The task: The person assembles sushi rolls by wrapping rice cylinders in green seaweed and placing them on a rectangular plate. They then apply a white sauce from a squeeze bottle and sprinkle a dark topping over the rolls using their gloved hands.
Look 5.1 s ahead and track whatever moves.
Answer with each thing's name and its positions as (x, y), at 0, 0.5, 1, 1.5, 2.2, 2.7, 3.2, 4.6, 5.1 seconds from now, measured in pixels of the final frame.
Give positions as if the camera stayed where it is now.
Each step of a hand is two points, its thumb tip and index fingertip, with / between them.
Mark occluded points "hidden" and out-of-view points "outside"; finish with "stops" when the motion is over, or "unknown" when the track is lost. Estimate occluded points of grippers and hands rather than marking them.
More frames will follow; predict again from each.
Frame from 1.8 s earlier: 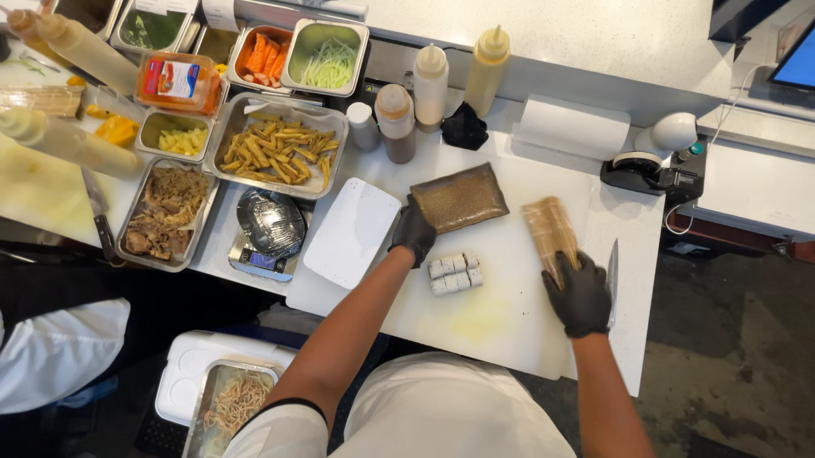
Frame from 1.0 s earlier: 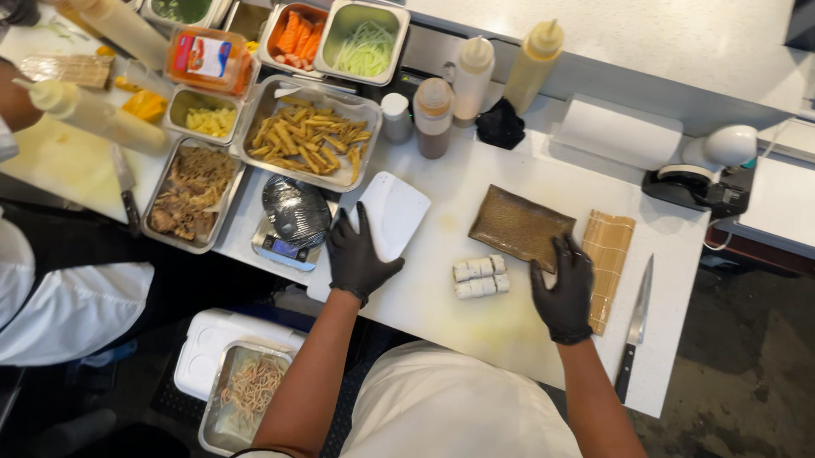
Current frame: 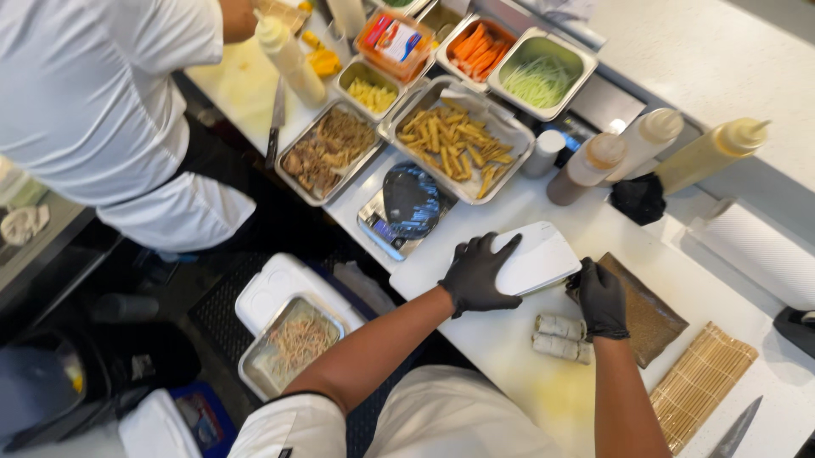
white rectangular container lid: (532, 258) (507, 248) (478, 235) (469, 231) (469, 231) (469, 231) (469, 231) (469, 231) (478, 225)
container of green seaweed flakes: (545, 282) (520, 274) stops
sliced sushi roll: (562, 349) (562, 349) (562, 349) (576, 348) (574, 357) (573, 360) (592, 369) (602, 375) (595, 375)
sliced sushi roll: (560, 327) (560, 327) (560, 327) (572, 330) (550, 350) (553, 343) (567, 348) (547, 329) (542, 329)
left hand: (516, 306)/(517, 238) (508, 271)/(503, 221) (469, 230)/(466, 212) (531, 343)/(533, 314) (574, 334)/(589, 325) (566, 331)/(567, 321) (585, 348)/(579, 331) (541, 347)/(548, 317) (449, 268)/(440, 261)
right hand: (586, 259)/(574, 272) (585, 256)/(576, 261) (637, 345)/(658, 329) (572, 351)/(603, 333) (531, 358)/(599, 342) (541, 367)/(594, 337) (553, 380)/(607, 342) (563, 396)/(625, 357) (570, 396)/(621, 354)

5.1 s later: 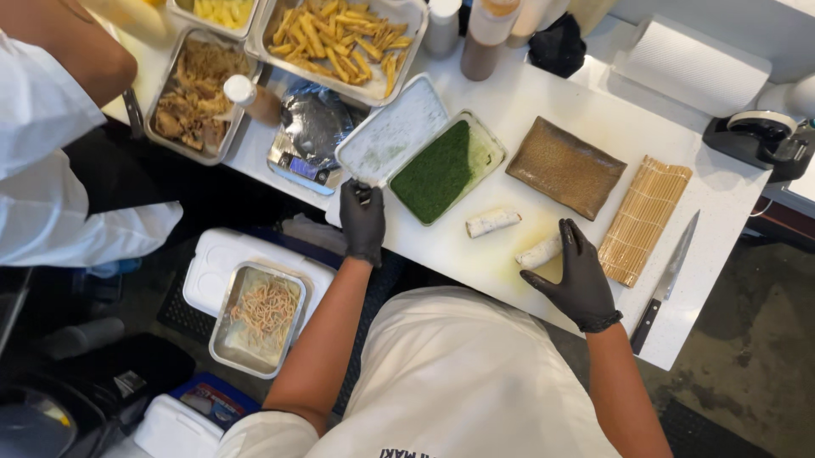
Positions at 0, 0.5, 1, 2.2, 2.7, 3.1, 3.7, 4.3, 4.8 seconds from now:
white rectangular container lid: (391, 130) (409, 118) stops
container of green seaweed flakes: (446, 168) (446, 167) (430, 174) stops
sliced sushi roll: (540, 252) (537, 248) (529, 254) (533, 249) (525, 254) (439, 181) (431, 175) (435, 176) (431, 183)
left hand: (378, 187)/(367, 182) (383, 177)/(351, 163) (376, 182)/(367, 174) (518, 265)/(519, 238) (505, 266)/(512, 243) (426, 199)/(426, 171) (420, 192)/(416, 172) (416, 191)/(417, 175) (418, 203)/(411, 164)
right hand: (524, 277)/(565, 222) (523, 273)/(565, 221) (511, 272)/(551, 225) (534, 270)/(543, 234) (525, 267)/(529, 236) (450, 195)/(441, 164) (444, 188)/(437, 162) (446, 190)/(435, 162) (442, 197)/(441, 170)

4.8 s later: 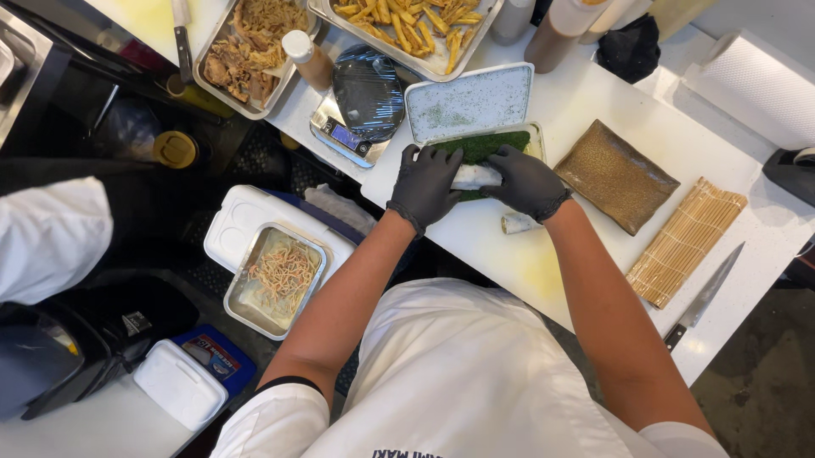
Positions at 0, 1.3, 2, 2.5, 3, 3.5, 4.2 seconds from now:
sliced sushi roll: (474, 177) (467, 179) (467, 167) (466, 174) (465, 187) (546, 172) (612, 186)
left hand: (457, 194)/(458, 153) (454, 197)/(453, 166) (453, 185)/(453, 157) (451, 192)/(450, 167) (454, 203)/(450, 176) (517, 187)/(539, 152) (597, 190)/(614, 165)
right hand: (482, 193)/(486, 165) (482, 194)/(483, 172) (479, 180)/(479, 157) (479, 191)/(475, 160) (481, 199)/(474, 178) (549, 195)/(557, 164) (600, 201)/(626, 172)

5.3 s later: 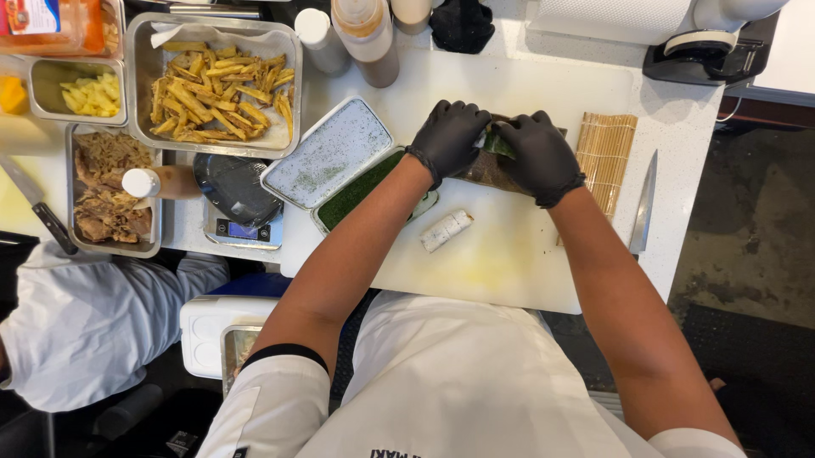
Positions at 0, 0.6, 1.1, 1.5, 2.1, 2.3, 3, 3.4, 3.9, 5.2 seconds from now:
sliced sushi roll: (495, 140) (490, 140) (505, 143) (503, 141) (518, 142) (524, 144) (517, 139) (520, 138) (515, 136) (472, 162)
left hand: (474, 146)/(483, 127) (474, 152)/(485, 126) (490, 155)/(500, 128) (491, 153)/(504, 122) (505, 157)/(520, 126) (513, 152)/(522, 131) (484, 152)/(499, 123) (475, 155)/(486, 116) (488, 150)/(491, 102) (428, 263)/(416, 242)
right hand: (501, 162)/(494, 127) (495, 158)/(496, 126) (515, 163)/(517, 132) (511, 163)/(519, 132) (533, 154)/(544, 125) (529, 164)/(534, 132) (526, 161)/(536, 130) (522, 162)/(540, 119) (517, 163)/(532, 123) (450, 254)/(432, 230)

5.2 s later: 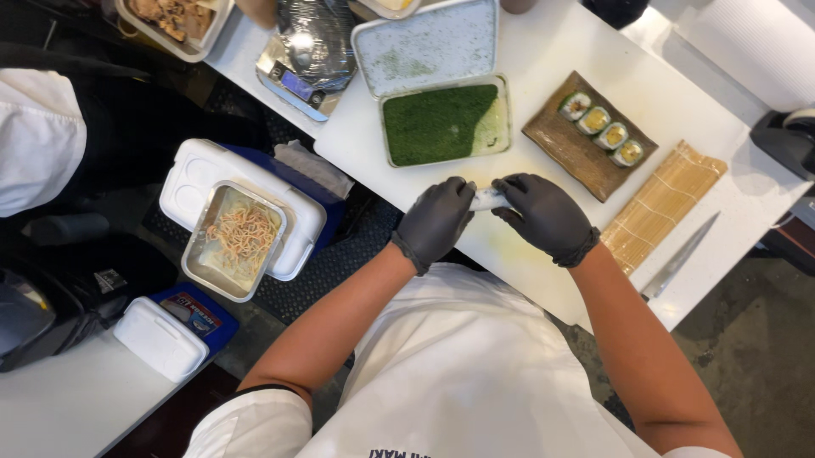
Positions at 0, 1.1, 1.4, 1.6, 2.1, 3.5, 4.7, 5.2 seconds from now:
sliced sushi roll: (486, 198) (448, 142) (446, 144) (448, 143) (448, 113) (443, 142) stops
left hand: (472, 214)/(473, 188) (417, 148)/(424, 135) (421, 155)/(423, 139) (423, 153)/(426, 142) (421, 116)/(429, 104) (423, 158)/(421, 132) (421, 165)/(421, 134) (428, 161)/(439, 108)
right hand: (498, 216)/(496, 185) (453, 161)/(453, 130) (456, 158)/(448, 132) (456, 157)/(446, 132) (455, 124)/(448, 98) (455, 158)/(447, 132) (458, 165)/(460, 138) (459, 168)/(456, 128)

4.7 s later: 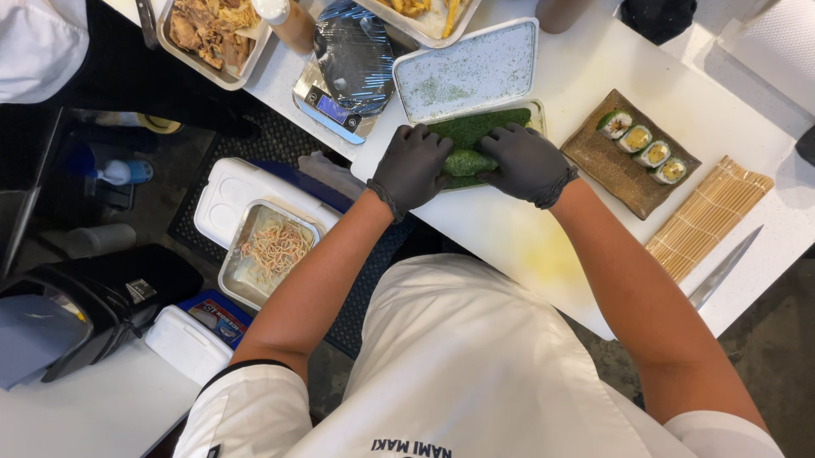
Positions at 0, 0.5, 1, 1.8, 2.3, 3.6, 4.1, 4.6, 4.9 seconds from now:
sliced sushi roll: (467, 163) (475, 158) (637, 158) (603, 171) (603, 173) (619, 182) (624, 187) (636, 193) (626, 190)
left hand: (445, 181)/(446, 150) (456, 178)/(467, 127) (624, 167)/(651, 134) (571, 157)/(604, 153) (574, 163)/(587, 140) (602, 186)/(626, 163) (604, 180)/(619, 174) (609, 193)/(621, 174) (605, 190)/(618, 172)
right hand: (482, 180)/(484, 153) (485, 183)/(481, 144) (625, 180)/(638, 148) (608, 193)/(615, 161) (594, 191)/(627, 159) (609, 191)/(634, 172) (622, 197)/(636, 183) (636, 202)/(651, 195) (619, 205)/(646, 187)

